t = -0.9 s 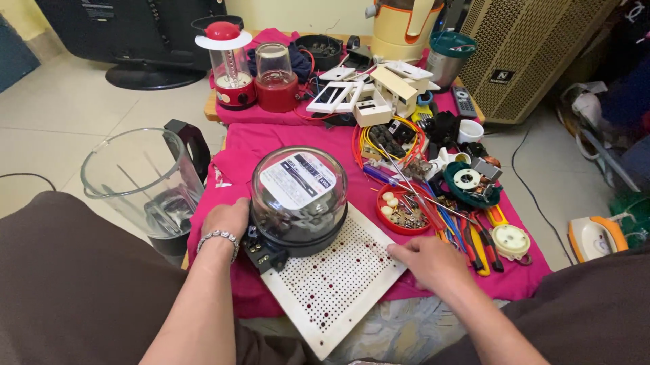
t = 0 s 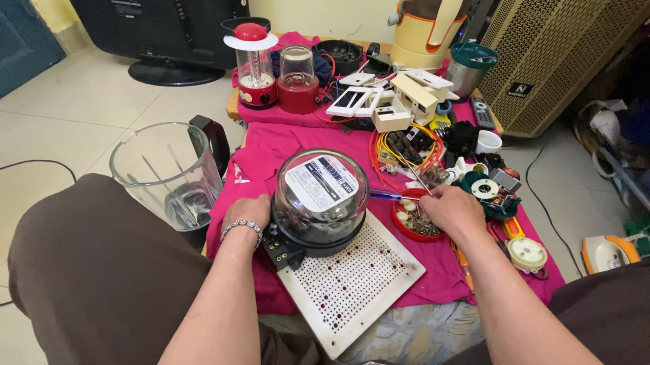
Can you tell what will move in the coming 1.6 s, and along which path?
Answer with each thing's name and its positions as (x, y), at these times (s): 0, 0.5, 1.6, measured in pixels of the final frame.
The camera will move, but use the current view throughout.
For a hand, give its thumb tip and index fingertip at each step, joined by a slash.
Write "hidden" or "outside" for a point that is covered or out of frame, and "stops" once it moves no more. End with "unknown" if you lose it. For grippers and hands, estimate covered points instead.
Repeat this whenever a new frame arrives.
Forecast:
screwdriver with translucent blue handle: (400, 197) (410, 206) (472, 212)
right hand: (425, 200)/(430, 199) (431, 205)/(437, 205) (474, 222)/(477, 216)

